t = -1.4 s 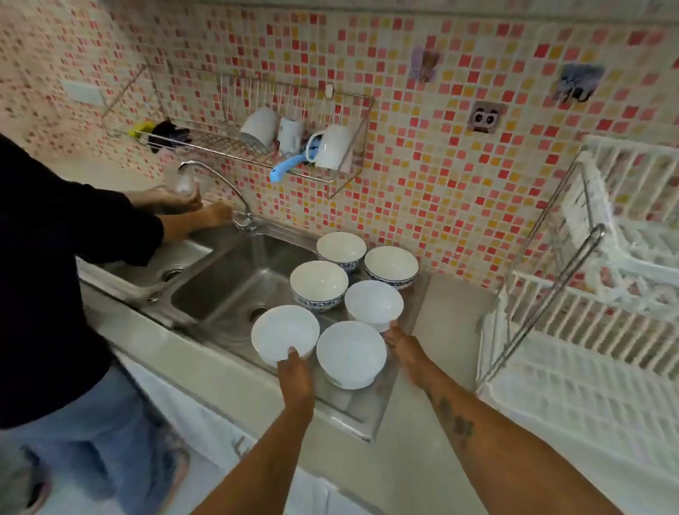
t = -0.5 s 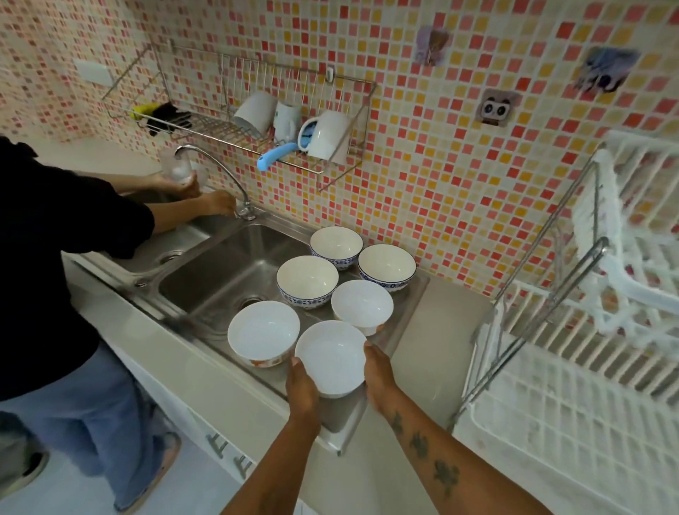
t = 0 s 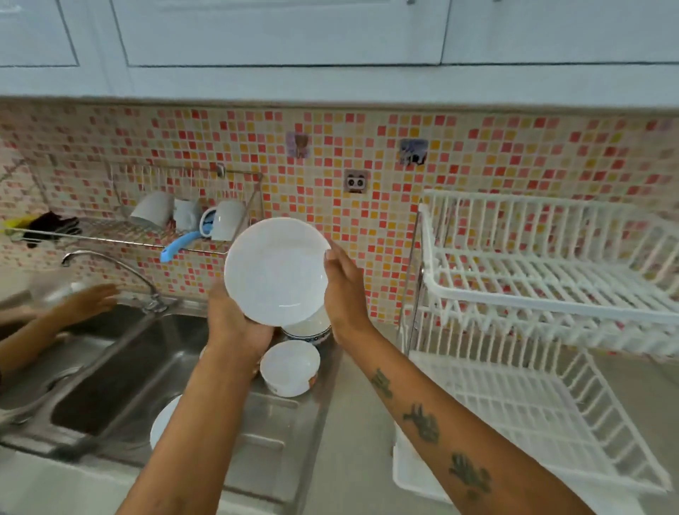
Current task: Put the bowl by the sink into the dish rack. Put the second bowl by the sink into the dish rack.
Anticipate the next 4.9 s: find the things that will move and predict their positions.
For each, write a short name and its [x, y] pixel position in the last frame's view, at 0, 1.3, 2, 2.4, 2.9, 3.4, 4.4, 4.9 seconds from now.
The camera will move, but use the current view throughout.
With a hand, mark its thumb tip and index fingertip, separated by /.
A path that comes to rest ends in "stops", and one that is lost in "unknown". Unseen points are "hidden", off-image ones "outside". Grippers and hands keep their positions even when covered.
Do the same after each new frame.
white bowl with colorful print: [278, 272] [674, 265] [670, 290] [665, 291] [658, 287] [660, 295] stops
white bowl with colorful print: [165, 423] [165, 423] [165, 423] [165, 423] [165, 423] [165, 423] [165, 423] [184, 419]
left hand: [246, 265]/[258, 250] outside/[646, 238] [672, 313]/[642, 265] [657, 316]/[641, 269] [652, 311]/[642, 256] [474, 198]/[468, 199] [118, 382]/[132, 387] [155, 412]/[171, 415]
right hand: [329, 252]/[317, 236] outside outside outside outside [534, 176]/[518, 178] [218, 366]/[221, 376] [219, 405]/[220, 409]

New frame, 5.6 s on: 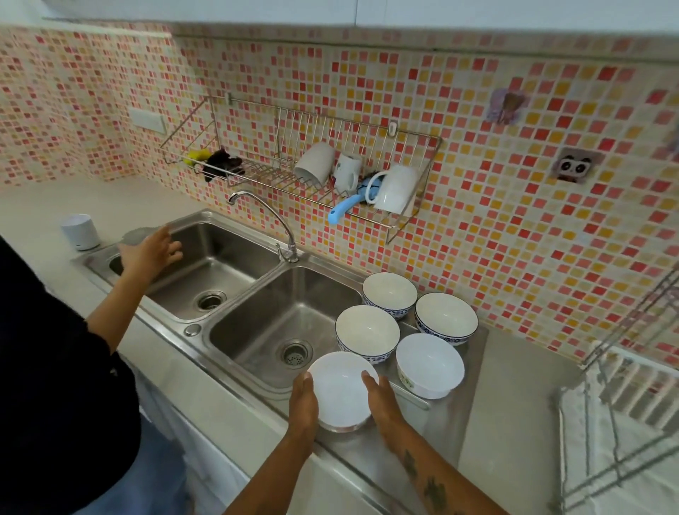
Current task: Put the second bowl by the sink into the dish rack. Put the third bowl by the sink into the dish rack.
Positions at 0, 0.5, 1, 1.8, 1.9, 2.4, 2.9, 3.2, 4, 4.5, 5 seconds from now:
white bowl with colorful print: [341, 391] [445, 292] outside outside outside outside outside outside outside stops
left hand: [307, 373]/[314, 371] [401, 265]/[418, 263] outside outside outside outside outside outside outside [395, 227]/[393, 240] [386, 339]/[382, 352]
right hand: [363, 374]/[371, 371] [498, 278]/[492, 260] outside unknown

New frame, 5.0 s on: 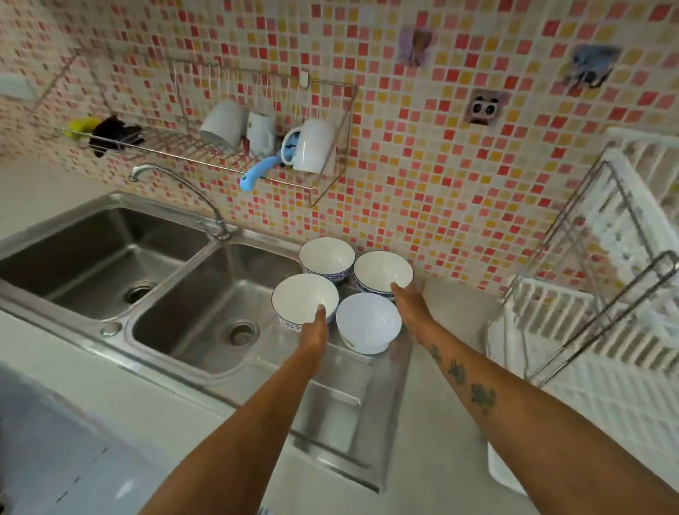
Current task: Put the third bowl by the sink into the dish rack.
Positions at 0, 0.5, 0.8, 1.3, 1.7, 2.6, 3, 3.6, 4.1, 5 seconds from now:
white bowl with colorful print: [368, 323] [367, 321] [367, 322] [377, 315] [408, 202] outside outside outside outside outside
left hand: [321, 305]/[321, 318] [341, 312]/[340, 313] [342, 324]/[343, 318] [346, 311]/[359, 309] [383, 196]/[380, 195] outside outside outside outside outside
right hand: [391, 283]/[389, 290] [391, 299]/[384, 304] [386, 304]/[388, 313] [406, 293]/[397, 294] [466, 185]/[457, 182] unknown

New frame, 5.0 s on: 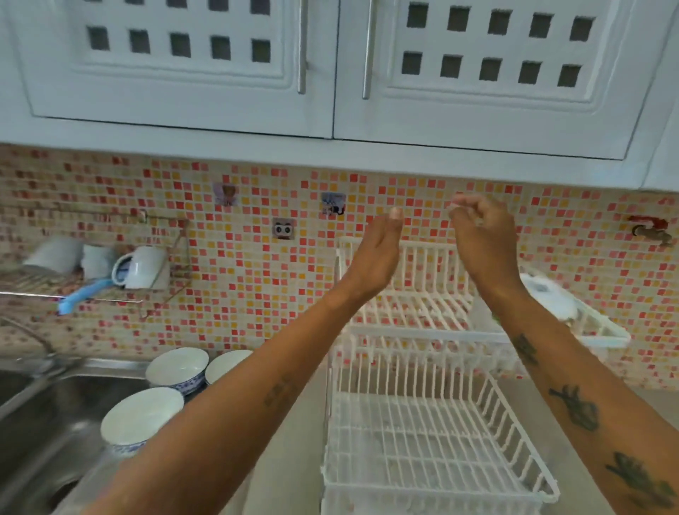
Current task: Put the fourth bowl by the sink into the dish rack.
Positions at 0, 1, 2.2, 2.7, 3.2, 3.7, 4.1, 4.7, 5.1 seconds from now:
blue-and-white patterned bowl: [141, 419] [141, 419] [149, 406] [227, 285] [376, 234] [420, 271] [418, 300] [415, 314] [412, 314]
left hand: [398, 211]/[402, 212] [62, 378]/[84, 394] [92, 403]/[136, 394] [173, 279]/[208, 271] [328, 205]/[368, 231] [415, 275]/[400, 248] [406, 314]/[399, 270] [394, 335]/[407, 274] [392, 334]/[408, 271]
right hand: [453, 203]/[445, 198] [158, 361]/[178, 373] [187, 368]/[175, 382] [281, 263]/[258, 257] [431, 213]/[409, 209] [460, 237]/[437, 282] [431, 272]/[424, 289] [420, 296]/[417, 301] [419, 293]/[417, 305]

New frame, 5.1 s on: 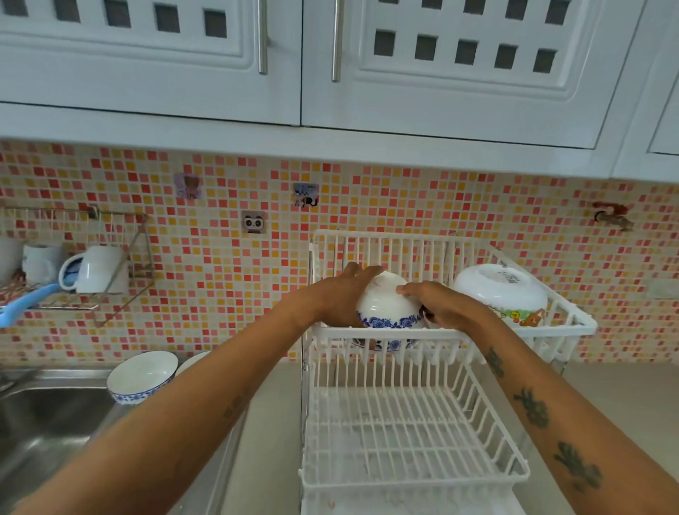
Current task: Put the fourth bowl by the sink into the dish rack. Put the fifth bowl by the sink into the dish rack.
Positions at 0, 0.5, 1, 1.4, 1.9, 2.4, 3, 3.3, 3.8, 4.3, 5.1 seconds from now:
blue-and-white patterned bowl: [192, 362] [192, 362] [192, 362] [192, 362] [192, 362] [194, 368] [202, 370] [202, 368] [186, 313] [218, 237] [385, 253]
left hand: [367, 331]/[382, 265] [335, 283]/[321, 234] [157, 268]/[171, 281] [112, 333]/[131, 353] [151, 368]/[160, 390] [177, 363]/[187, 381] [192, 387]/[190, 376] [193, 387]/[191, 372] [175, 347]/[171, 320] [183, 220]/[229, 219] [389, 266]/[364, 227]
right hand: [394, 288]/[393, 299] [386, 280]/[390, 260] [186, 257]/[187, 248] [159, 343]/[163, 346] [202, 369]/[218, 370] [215, 366]/[236, 368] [223, 384]/[233, 365] [223, 382]/[232, 362] [212, 335]/[230, 304] [283, 261]/[283, 212] [455, 212]/[420, 237]

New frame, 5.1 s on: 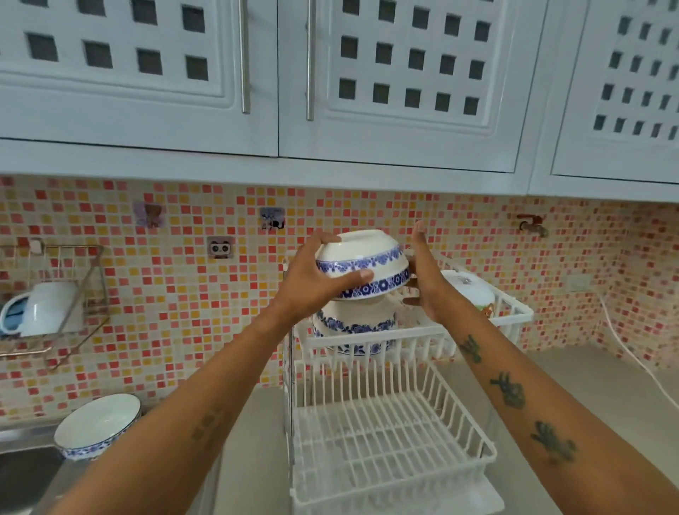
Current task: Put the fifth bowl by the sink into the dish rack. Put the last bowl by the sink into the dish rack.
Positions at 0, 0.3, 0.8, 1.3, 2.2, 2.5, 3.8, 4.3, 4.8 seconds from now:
blue-and-white patterned bowl: [363, 265] [366, 282] [364, 300] [366, 305] [342, 305] stops
blue-and-white patterned bowl: [98, 426] [98, 426] [98, 426] [98, 426] [98, 426] [98, 426] [98, 423] [106, 416] [127, 359]
left hand: [367, 276]/[341, 244] [377, 301]/[348, 262] [372, 327]/[346, 263] [374, 307]/[348, 258] [286, 275]/[285, 266] [148, 301]/[166, 302] [78, 432]/[71, 432] [90, 439]/[79, 423] [104, 373]/[109, 361]
right hand: [417, 227]/[387, 251] [385, 253]/[379, 269] [376, 282]/[374, 291] [375, 285]/[373, 296] [320, 241]/[326, 229] [169, 270]/[178, 254] [112, 419]/[141, 410] [123, 428]/[145, 404] [163, 361]/[173, 327]

